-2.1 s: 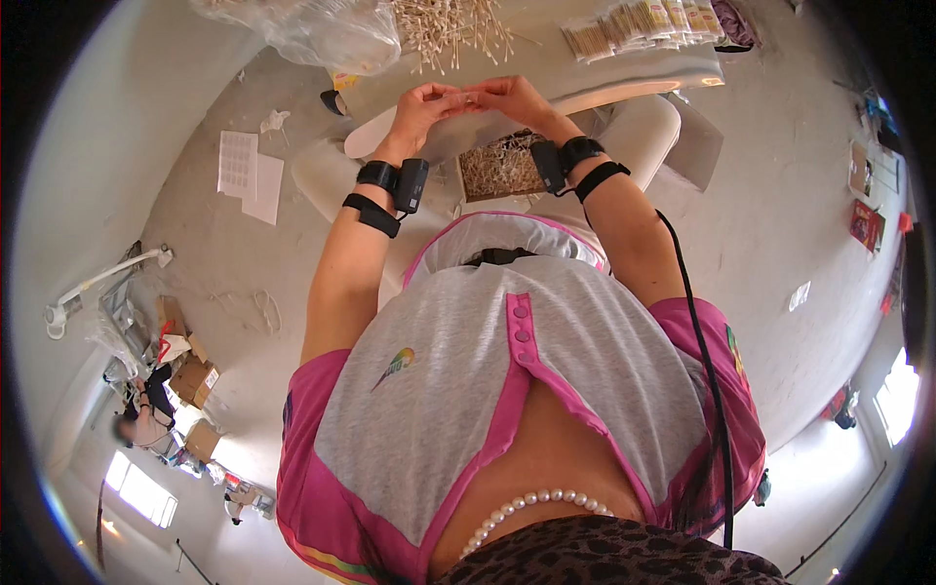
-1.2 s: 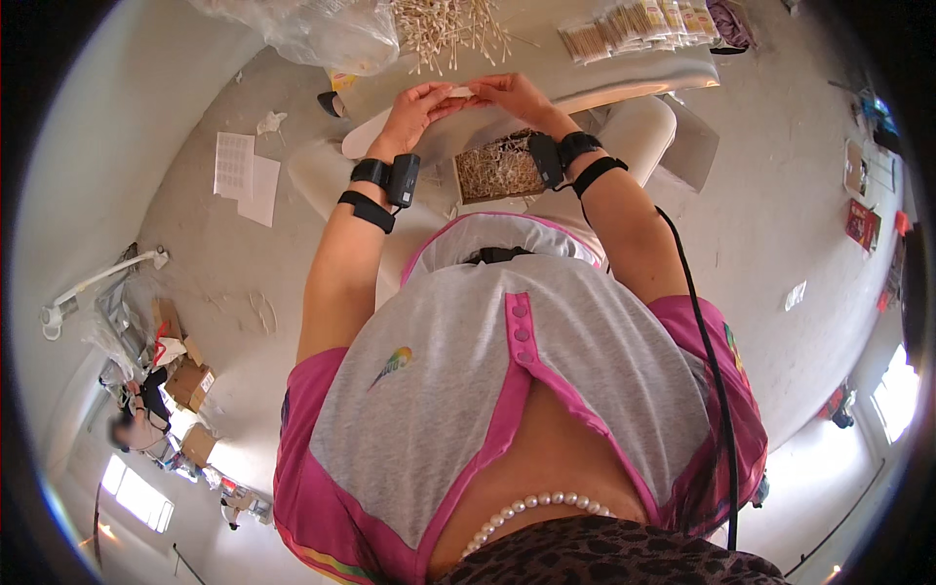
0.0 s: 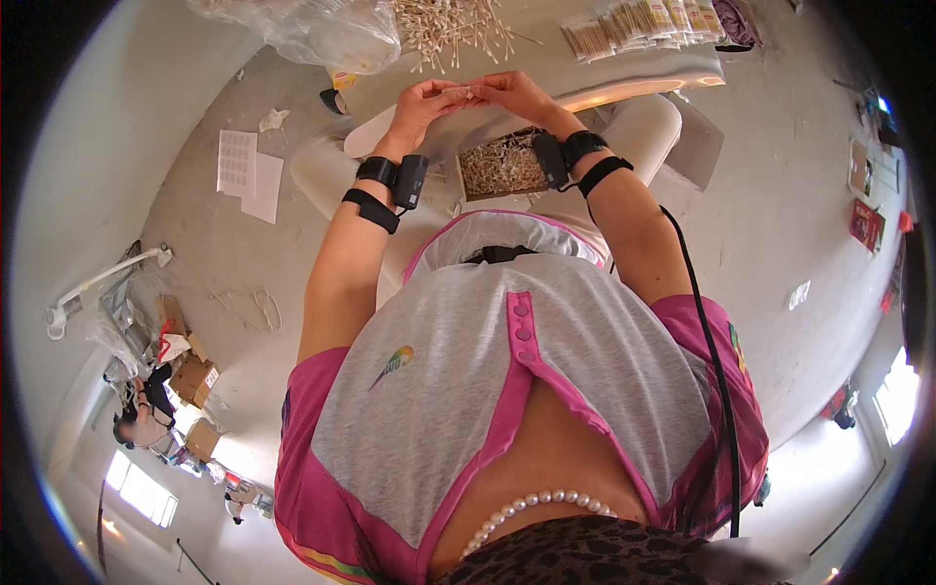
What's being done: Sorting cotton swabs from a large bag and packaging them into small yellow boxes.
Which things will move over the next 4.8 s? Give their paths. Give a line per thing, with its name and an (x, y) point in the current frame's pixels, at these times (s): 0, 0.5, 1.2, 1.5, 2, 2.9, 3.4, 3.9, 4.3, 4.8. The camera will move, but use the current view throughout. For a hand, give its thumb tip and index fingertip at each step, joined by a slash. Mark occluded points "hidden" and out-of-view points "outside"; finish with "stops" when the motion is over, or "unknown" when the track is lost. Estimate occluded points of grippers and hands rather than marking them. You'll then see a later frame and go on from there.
small clear packet of cotton swabs with yellow label: (464, 94) (462, 93) (460, 86) (462, 90) (464, 80) (460, 72) (465, 75) (478, 67) (465, 73) (468, 68)
left hand: (458, 90)/(459, 89) (452, 91)/(457, 90) (453, 94)/(450, 79) (443, 74)/(445, 66) (433, 56)/(435, 49) (446, 47)/(439, 34) (455, 54)/(448, 41) (460, 40)/(455, 27) (422, 52)/(413, 51) (429, 51)/(415, 50)
right hand: (471, 91)/(463, 89) (472, 91)/(463, 91) (472, 86)/(464, 76) (474, 74)/(467, 65) (484, 46)/(472, 48) (478, 38)/(469, 32) (481, 46)/(476, 39) (491, 37)/(488, 28) (477, 47)/(477, 38) (474, 50)/(475, 42)

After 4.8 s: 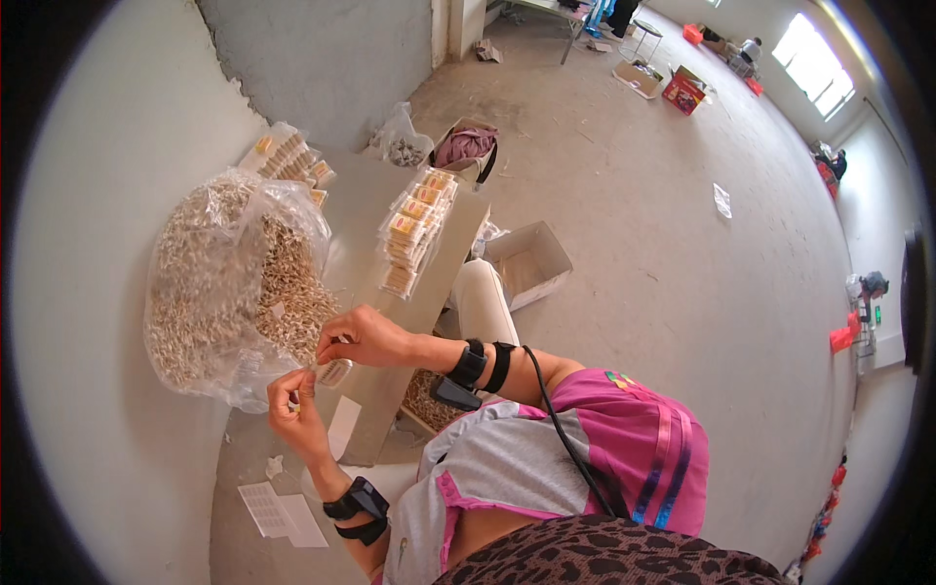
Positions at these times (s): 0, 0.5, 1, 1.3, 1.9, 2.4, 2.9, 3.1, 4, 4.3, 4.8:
small clear packet of cotton swabs with yellow label: (333, 370) (340, 381) (343, 376) (344, 378) (345, 372) (332, 356) (337, 360) (340, 363) (352, 364) (354, 370) (362, 371)
left hand: (310, 374)/(305, 377) (318, 374)/(311, 371) (317, 375)/(312, 376) (316, 378)/(312, 382) (309, 374)/(307, 376) (319, 367)/(323, 358) (329, 375)/(325, 363) (331, 376)/(328, 363) (309, 370)/(338, 352) (309, 372)/(340, 357) (325, 370)/(348, 361)
right hand: (325, 360)/(323, 355) (328, 367)/(327, 359) (333, 362)/(334, 354) (334, 362)/(338, 355) (335, 351)/(336, 347) (334, 323)/(336, 330) (319, 324)/(332, 334) (318, 335)/(332, 335) (337, 359)/(329, 379) (335, 358)/(327, 376) (351, 349)/(350, 361)

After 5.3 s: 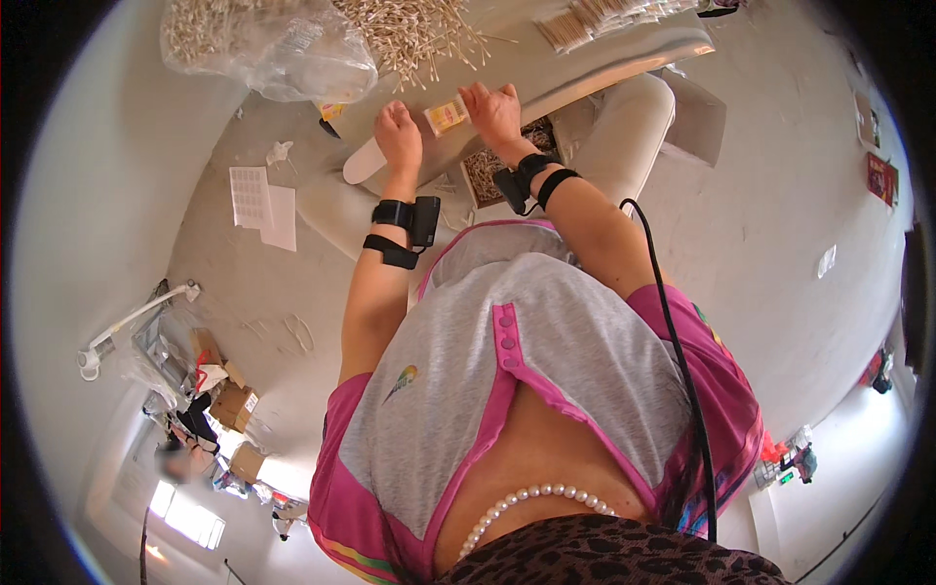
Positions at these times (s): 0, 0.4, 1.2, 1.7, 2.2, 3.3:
left hand: (408, 100)/(408, 104) (437, 83)/(403, 61) (445, 89)/(411, 67) unknown
right hand: (464, 91)/(479, 100) (461, 98)/(474, 106) (462, 104)/(475, 112) (463, 103)/(475, 111) (460, 98)/(473, 108) (472, 114)/(483, 96)

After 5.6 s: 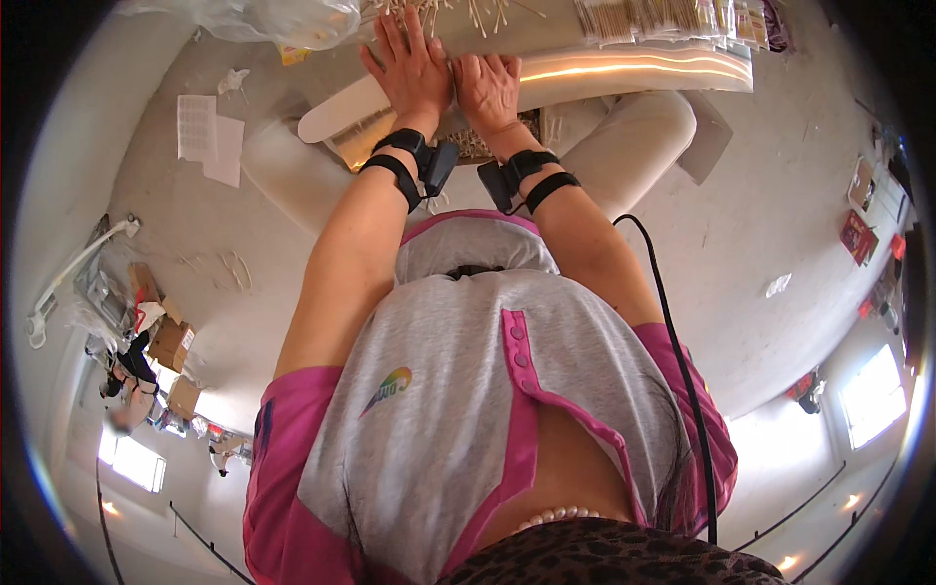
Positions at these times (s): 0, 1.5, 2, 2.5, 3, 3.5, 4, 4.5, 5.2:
small clear packet of cotton swabs with yellow label: hidden (429, 127) (427, 140) (435, 103) (456, 53) (452, 60) stops
left hand: (442, 36)/(413, 3) (469, 178)/(491, 147) (472, 187)/(488, 163) (431, 106)/(416, 40) (454, 62)/(453, 47) (447, 68)/(450, 48) (446, 66)/(452, 58) (447, 65)/(450, 58) (445, 57)/(452, 52)
right hand: (456, 65)/(462, 63) (421, 84)/(391, 65) (412, 119)/(378, 109) (416, 65)/(419, 54) (462, 60)/(461, 45) (466, 64)/(461, 48) (464, 69)/(456, 51) (471, 67)/(459, 54) (470, 62)/(459, 51)

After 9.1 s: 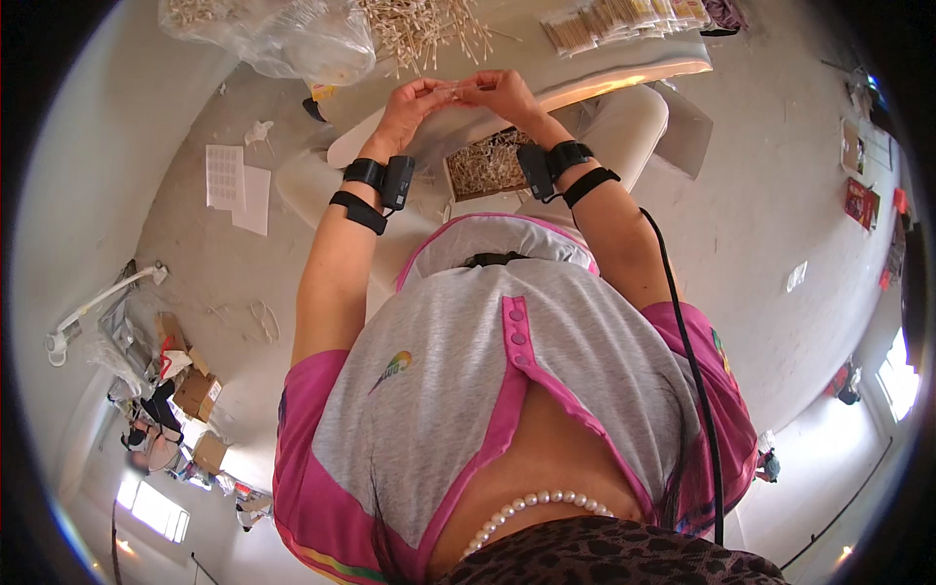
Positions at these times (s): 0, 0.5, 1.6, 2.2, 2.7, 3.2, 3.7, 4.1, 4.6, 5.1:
small clear packet of cotton swabs with yellow label: (452, 92) (452, 89) (451, 85) (452, 82) (443, 84) (439, 84) (434, 82) (414, 100) (428, 106) (446, 104)
left hand: (447, 91)/(451, 87) (447, 87)/(449, 83) (441, 85)/(446, 81) (429, 66)/(432, 69) (427, 68)/(424, 73) (424, 69)/(422, 74) (418, 70)/(418, 76) (411, 85)/(417, 94) (426, 88)/(430, 92) (448, 89)/(448, 84)
right hand: (460, 92)/(459, 91) (458, 89)/(458, 87) (464, 79)/(457, 78) (457, 62)/(452, 76) (451, 64)/(449, 81) (450, 65)/(448, 85) (447, 65)/(446, 84) (428, 86)/(426, 103) (438, 84)/(437, 94) (457, 84)/(464, 85)

